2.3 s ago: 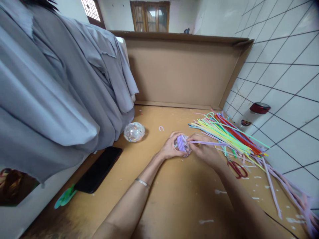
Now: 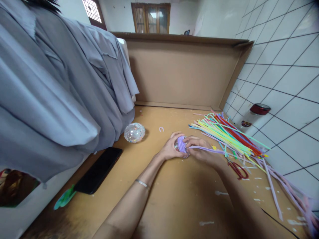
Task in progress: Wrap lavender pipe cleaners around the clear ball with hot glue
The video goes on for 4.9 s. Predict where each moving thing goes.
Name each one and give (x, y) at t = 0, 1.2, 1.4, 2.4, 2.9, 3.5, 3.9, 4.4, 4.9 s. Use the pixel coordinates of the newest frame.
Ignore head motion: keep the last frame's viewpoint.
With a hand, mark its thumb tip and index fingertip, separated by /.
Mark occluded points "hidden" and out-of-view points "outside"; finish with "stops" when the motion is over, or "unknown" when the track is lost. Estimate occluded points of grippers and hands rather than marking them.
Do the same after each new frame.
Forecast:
lavender pipe cleaner strand: (204, 149) (205, 147) (205, 148) (195, 128) (196, 126) (186, 120) (183, 120) (183, 117) (186, 120)
yellow hot glue gun: (214, 147) (214, 147) (214, 147) (214, 147) (214, 147) (205, 146) (204, 142) (203, 130) (198, 131)
left hand: (187, 157)/(186, 136) (188, 155)/(186, 138) (188, 155)/(186, 138) (185, 154)/(184, 138) (185, 152)/(183, 137) (183, 146)/(177, 133) (182, 147)/(177, 133) (183, 147)/(178, 133) (184, 149)/(180, 134)
right hand: (188, 148)/(186, 151) (189, 147)/(187, 149) (188, 147)/(186, 149) (188, 141)/(187, 137) (189, 141)/(187, 138) (203, 150)/(210, 150) (206, 145)/(211, 145) (203, 137)/(208, 133) (199, 137)/(205, 133)

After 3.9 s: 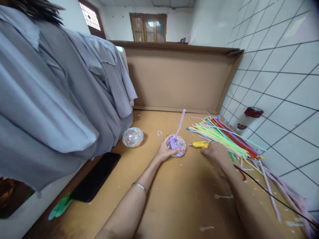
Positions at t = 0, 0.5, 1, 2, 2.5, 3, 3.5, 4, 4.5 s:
lavender pipe cleaner strand: (180, 123) (181, 121) (183, 124) (185, 125) (187, 125) stops
yellow hot glue gun: (201, 145) (199, 133) (195, 134) (195, 135) (196, 135) stops
right hand: (203, 148)/(209, 148) (200, 140)/(205, 136) (196, 140)/(202, 136) (196, 142)/(202, 139) (197, 142)/(202, 138) (197, 141)/(202, 137) (196, 141)/(201, 137) (197, 141)/(201, 139) (199, 141)/(203, 139)

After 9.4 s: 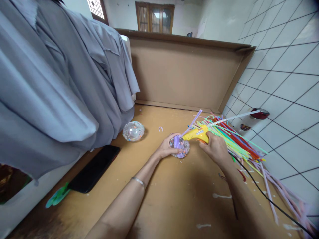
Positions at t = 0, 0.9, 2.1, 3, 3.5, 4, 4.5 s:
yellow hot glue gun: (198, 133) (199, 133) (199, 133) (199, 133) (200, 133) (205, 133) (203, 143)
right hand: (200, 140)/(204, 141) (201, 140)/(204, 141) (202, 141)/(204, 141) (201, 140)/(204, 140) (201, 140)/(204, 140) (203, 139)/(207, 141) (203, 145)/(210, 148)

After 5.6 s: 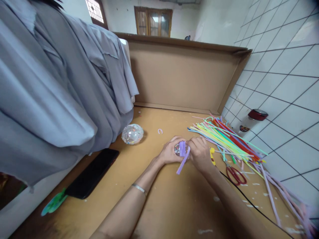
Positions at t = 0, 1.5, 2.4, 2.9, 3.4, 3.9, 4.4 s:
lavender pipe cleaner strand: (183, 161) (190, 169) (194, 167) (193, 167) (194, 166) stops
left hand: (187, 161)/(187, 142) (182, 155)/(182, 139) (181, 155)/(181, 139) (181, 154)/(181, 137) (183, 152)/(184, 139) (183, 153)/(184, 140) (183, 162)/(184, 139)
right hand: (186, 145)/(185, 146) (183, 152)/(179, 153) (182, 152)/(179, 152) (183, 152)/(180, 153) (185, 149)/(181, 151) stops

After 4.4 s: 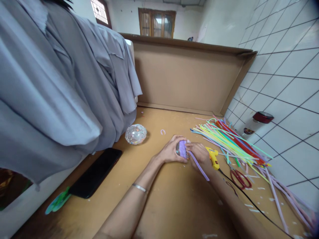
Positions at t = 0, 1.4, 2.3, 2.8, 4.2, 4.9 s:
lavender pipe cleaner strand: (198, 166) (186, 153) (195, 135) (192, 136) (178, 134) (176, 132)
yellow hot glue gun: (213, 157) (213, 157) (213, 157) (213, 157) (206, 150) (211, 135)
left hand: (187, 164)/(188, 140) (186, 159)/(187, 141) (186, 158)/(187, 141) (186, 157)/(187, 141) (186, 154)/(182, 138) (186, 154)/(181, 138)
right hand: (189, 152)/(184, 150) (189, 150)/(183, 148) (189, 149)/(182, 140) (186, 150)/(181, 143) (204, 154)/(212, 155) (209, 140)/(214, 140)

